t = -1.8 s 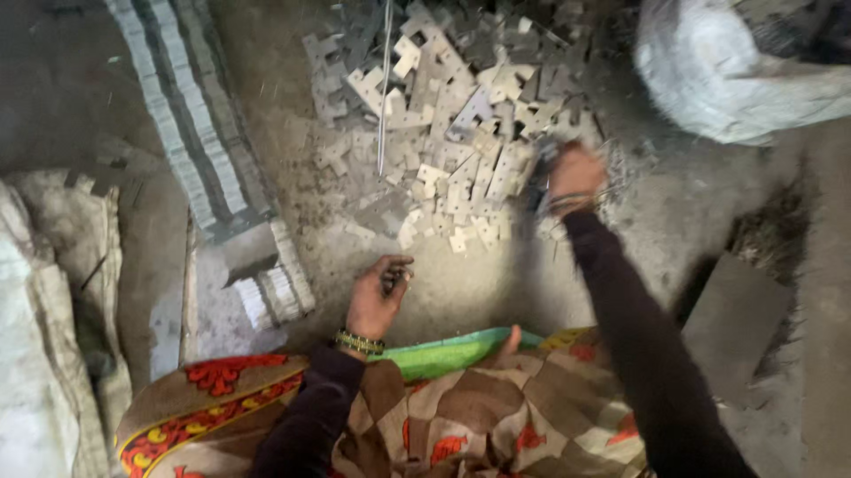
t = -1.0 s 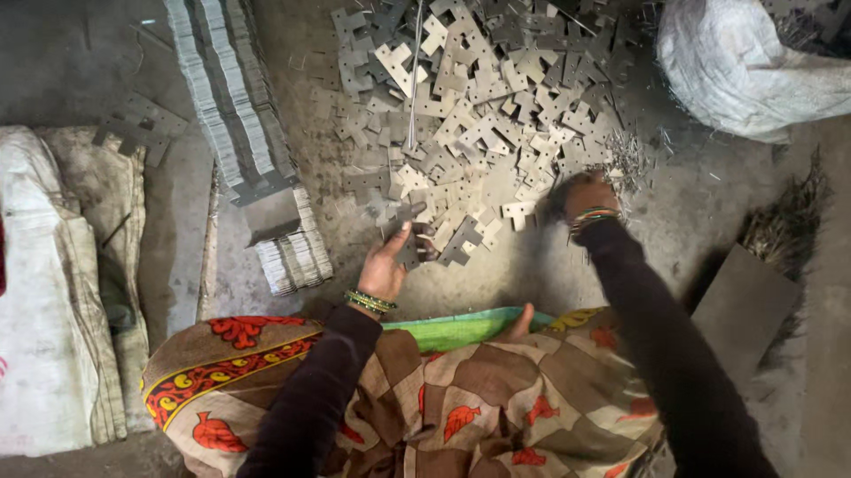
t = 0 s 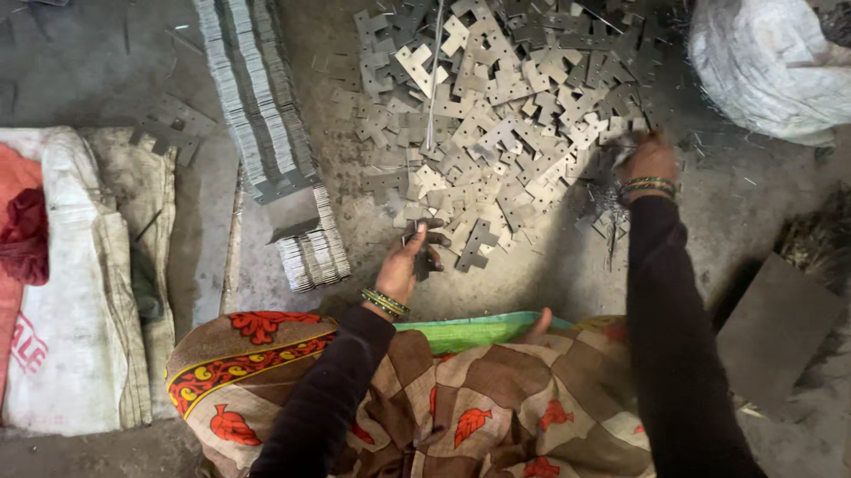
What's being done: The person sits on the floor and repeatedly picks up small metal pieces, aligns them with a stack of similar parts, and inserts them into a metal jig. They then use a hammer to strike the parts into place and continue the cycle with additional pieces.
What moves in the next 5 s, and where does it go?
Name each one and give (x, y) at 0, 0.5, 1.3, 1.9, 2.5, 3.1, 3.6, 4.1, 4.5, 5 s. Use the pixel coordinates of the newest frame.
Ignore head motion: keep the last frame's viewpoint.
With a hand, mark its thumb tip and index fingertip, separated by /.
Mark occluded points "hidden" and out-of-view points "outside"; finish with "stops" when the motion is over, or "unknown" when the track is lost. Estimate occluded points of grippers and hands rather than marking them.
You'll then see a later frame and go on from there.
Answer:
stack of notched metal plates: (419, 252) (419, 251) (429, 253) (426, 247) (350, 274) (402, 271) (399, 262) (377, 263) stops
notched metal plate: (620, 143) (592, 135) hidden hidden hidden hidden hidden hidden hidden hidden
notched metal plate: hidden hidden hidden hidden hidden hidden (437, 232) (416, 223) hidden hidden
left hand: (420, 226)/(436, 229) (421, 220)/(444, 224) (424, 224)/(444, 234) (422, 219)/(444, 226) (345, 256)/(358, 239) (383, 234)/(415, 238) (370, 230)/(400, 231) (348, 235)/(390, 228) (362, 235)/(398, 233) (352, 236)/(393, 232)
right hand: (625, 162)/(636, 137) (621, 139)/(621, 124) (512, 223)/(504, 207) (592, 180)/(606, 169) (508, 219)/(506, 194) (492, 238)/(470, 228) (447, 247)/(442, 217) (456, 222)/(451, 195) (481, 229)/(487, 212) (478, 223)/(473, 188)

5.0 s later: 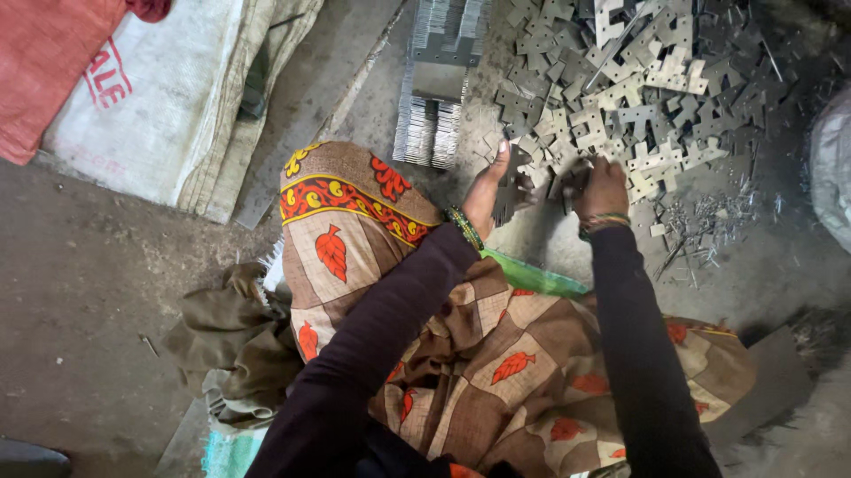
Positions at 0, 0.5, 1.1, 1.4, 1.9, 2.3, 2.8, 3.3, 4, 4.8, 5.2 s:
stack of notched metal plates: (507, 185) (504, 178) (511, 179) (519, 177) (516, 177) (521, 177) (524, 177) (526, 180) (531, 195) (533, 197) (528, 192)
notched metal plate: (574, 181) (599, 180) hidden hidden hidden hidden hidden hidden hidden hidden hidden
left hand: (501, 142)/(529, 158) (503, 142)/(519, 155) (506, 140)/(530, 161) (506, 140)/(541, 154) (508, 140)/(539, 154) (517, 140)/(541, 154) (517, 141)/(542, 153) (530, 152)/(540, 160) (539, 166)/(555, 180) (552, 176)/(561, 181) (533, 159)/(552, 171)
right hand: (574, 192)/(591, 157) (589, 197)/(601, 190) (596, 184)/(614, 173) (592, 155)/(607, 130) (582, 150)/(594, 123) (635, 142)/(644, 123) (641, 111)/(633, 82) (598, 202)/(628, 162) (623, 198)/(638, 194) (615, 217)/(627, 194) (581, 213)/(600, 210)

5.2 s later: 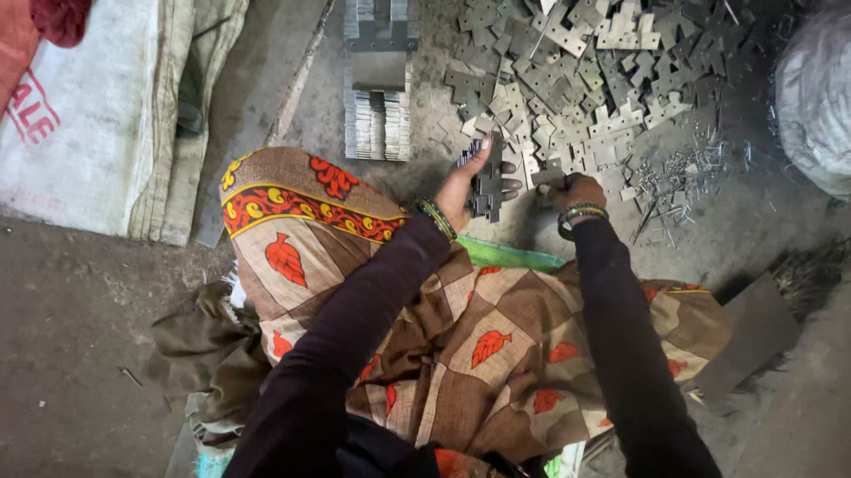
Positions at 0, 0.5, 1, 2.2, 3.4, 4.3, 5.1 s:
left hand: (484, 143)/(507, 152) (492, 149)/(508, 155) (488, 147)/(512, 152) (494, 149)/(509, 150) (495, 152)/(505, 158) (500, 156)/(508, 159) (492, 145)/(499, 144)
right hand: (550, 190)/(569, 184) (607, 162)/(597, 131) (589, 161)/(586, 137) (561, 183)/(581, 165) (543, 216)/(568, 200) (587, 185)/(606, 180) (571, 145)/(588, 140)

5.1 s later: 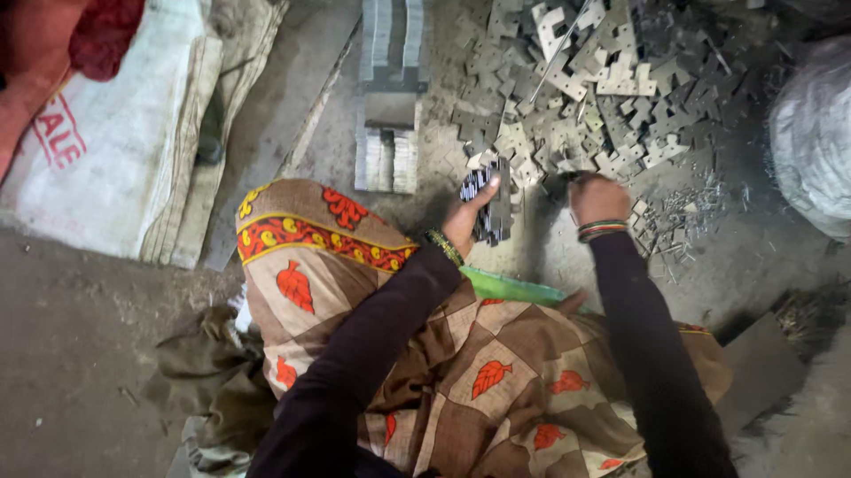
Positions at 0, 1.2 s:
stack of notched metal plates: (488, 200) (477, 185)
left hand: (491, 184)/(498, 183) (457, 170)/(479, 161)
right hand: (567, 183)/(583, 179) (585, 179)/(583, 151)

